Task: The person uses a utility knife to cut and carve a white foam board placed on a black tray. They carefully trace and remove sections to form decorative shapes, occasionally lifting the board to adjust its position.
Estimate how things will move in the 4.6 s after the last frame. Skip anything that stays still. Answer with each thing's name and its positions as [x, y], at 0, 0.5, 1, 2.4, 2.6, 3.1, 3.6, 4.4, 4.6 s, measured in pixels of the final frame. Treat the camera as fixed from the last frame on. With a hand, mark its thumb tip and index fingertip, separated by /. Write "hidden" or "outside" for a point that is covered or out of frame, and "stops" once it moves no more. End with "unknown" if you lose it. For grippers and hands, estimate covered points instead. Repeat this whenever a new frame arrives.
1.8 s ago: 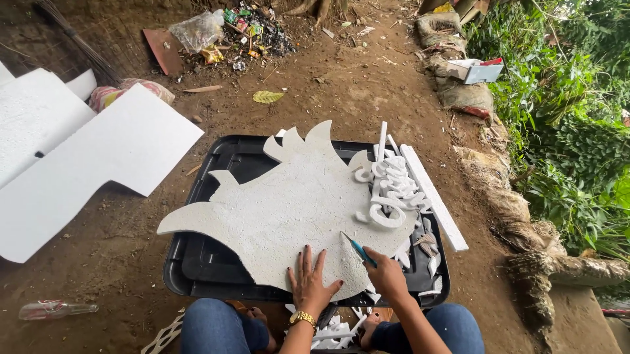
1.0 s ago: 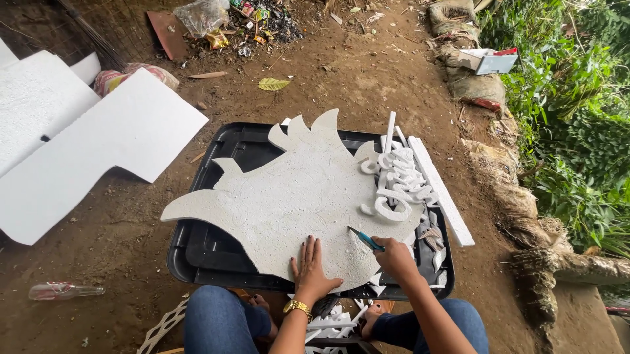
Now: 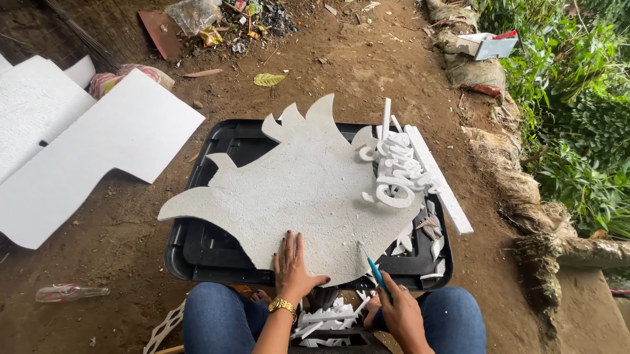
spiky white foam cutout board: [298, 194] [298, 196] [297, 196] [292, 202] [284, 210] [271, 207] [221, 237] [261, 204] [290, 205]
teal utility knife: [376, 272] [375, 285] [377, 287] [381, 281] [388, 280] [375, 227] [391, 228] [407, 277] [418, 278]
left hand: [329, 280]/[297, 233] [330, 279]/[296, 233] [329, 279]/[296, 233] [251, 252]/[247, 256] [241, 260]/[240, 259] [233, 265]/[231, 261] [158, 304]/[156, 301] [319, 235]/[317, 237] [367, 233]/[366, 241]
right hand: [381, 289]/[382, 271] [380, 312]/[384, 285] [380, 304]/[382, 286] [384, 301]/[385, 287] [390, 299]/[393, 286] [379, 241]/[384, 229] [394, 241]/[399, 235] [407, 297]/[406, 290] [415, 296]/[412, 290]

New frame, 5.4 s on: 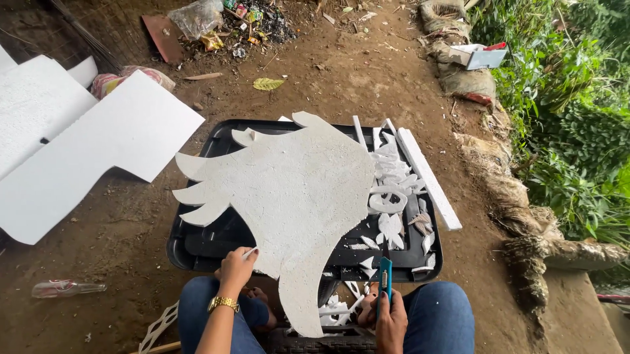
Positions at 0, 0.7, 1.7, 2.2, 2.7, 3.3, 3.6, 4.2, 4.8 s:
spiky white foam cutout board: [290, 197] [268, 210] [276, 206] [277, 203] [278, 201] [278, 200] [276, 195] [285, 195] [286, 200]
teal utility knife: [386, 275] [381, 276] [320, 257] [316, 239] [287, 213] [281, 201] [284, 207] [293, 223] [294, 231]
left hand: [256, 251]/[252, 251] [246, 280]/[243, 279] [303, 282]/[267, 245] [290, 284]/[255, 245] [295, 286]/[249, 249] [294, 266]/[256, 232] stops
right hand: [385, 294]/[376, 297] [381, 293]/[376, 295] [336, 272]/[324, 250] [328, 240]/[312, 233] [298, 220]/[293, 208] [296, 212]/[287, 196] [299, 217]/[289, 203] [306, 234]/[299, 219] [306, 245]/[299, 226]

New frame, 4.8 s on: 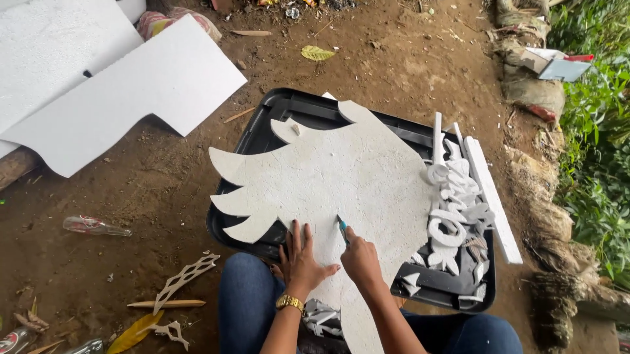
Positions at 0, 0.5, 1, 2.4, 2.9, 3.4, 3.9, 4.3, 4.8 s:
teal utility knife: [344, 229] [344, 236] [347, 255] [309, 193] [299, 186] [307, 186] [319, 182] [321, 179] [327, 181]
right hand: [355, 247]/[349, 225] [356, 259]/[351, 235] [355, 273]/[353, 250] [331, 194]/[309, 189] [316, 181]/[304, 181] [321, 180]/[314, 185] [333, 178]/[322, 181] [338, 176]/[328, 181] [343, 177]/[334, 180]

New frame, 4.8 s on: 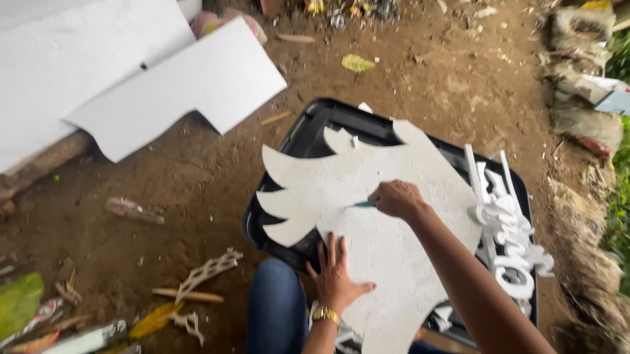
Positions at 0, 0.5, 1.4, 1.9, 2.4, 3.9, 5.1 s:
teal utility knife: [364, 204] [374, 210] [375, 203] [375, 201] [377, 198] [391, 192] [387, 217]
left hand: [378, 288]/[343, 239] [380, 290]/[345, 240] [378, 286]/[345, 237] [378, 285]/[347, 236] [390, 258]/[369, 219] [393, 259]/[371, 222] [375, 245]/[360, 223]
right hand: [381, 201]/[371, 203] [387, 209]/[377, 207] [391, 195]/[380, 196] [390, 192]/[382, 195] [393, 191]/[392, 197] [407, 185]/[400, 189] [396, 231]/[394, 217]

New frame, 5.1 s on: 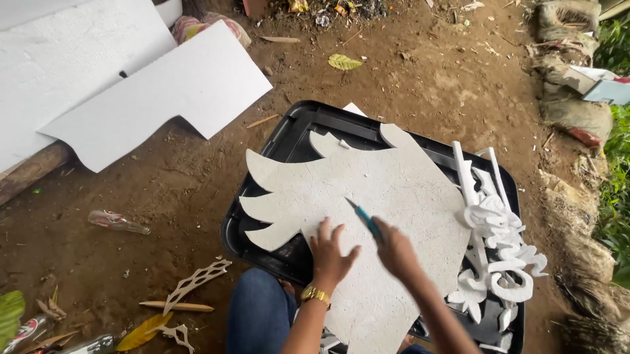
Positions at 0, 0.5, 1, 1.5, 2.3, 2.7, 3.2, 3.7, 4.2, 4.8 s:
teal utility knife: [366, 220] [317, 232] [310, 223] [309, 225] [300, 221] [297, 218] [301, 231] [304, 236] [303, 243] [304, 254]
left hand: [356, 249]/[341, 226] [292, 245]/[289, 242] [282, 241]/[275, 251] [274, 241]/[256, 249] [281, 232]/[272, 242] [280, 232]/[265, 239] [281, 232]/[269, 239] stops
right hand: [375, 235]/[373, 220] [324, 253]/[325, 230] [312, 247]/[314, 229] [316, 238]/[320, 230] [301, 248]/[306, 229] [292, 245]/[298, 229] [302, 256]/[306, 234] [305, 269]/[311, 243] [305, 272]/[311, 247] [308, 282]/[307, 258]

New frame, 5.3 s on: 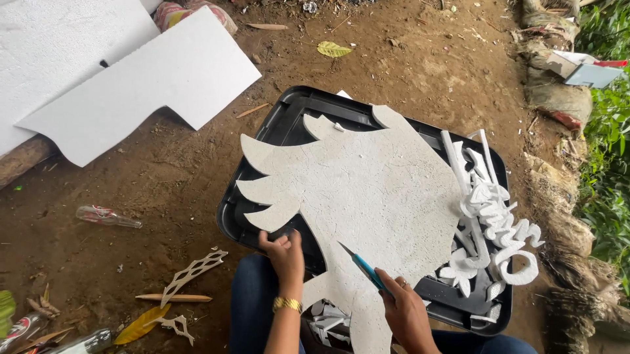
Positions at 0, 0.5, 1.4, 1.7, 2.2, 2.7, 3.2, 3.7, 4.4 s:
spiky white foam cutout board: [361, 202] [365, 203] [369, 202] [372, 203] [373, 202] [372, 203] [377, 213] [378, 217] [373, 217]
teal utility knife: [365, 267] [349, 250] [354, 243] [364, 242] [382, 241] [398, 248] [432, 315] [445, 322] [444, 323]
left hand: [295, 233]/[269, 230] [341, 268]/[317, 255] [349, 259]/[327, 263] [346, 258]/[329, 267] [345, 257]/[328, 265] [347, 257]/[325, 264] [346, 250]/[329, 250] [355, 239]/[317, 248] [359, 241]/[323, 248]
right hand: [383, 290]/[377, 268] [381, 250]/[354, 245] [381, 239]/[354, 238] [393, 237]/[369, 233] [411, 236]/[386, 233] [426, 254]/[408, 247] [399, 321]/[422, 337] [404, 328]/[430, 342] [402, 329]/[427, 340]

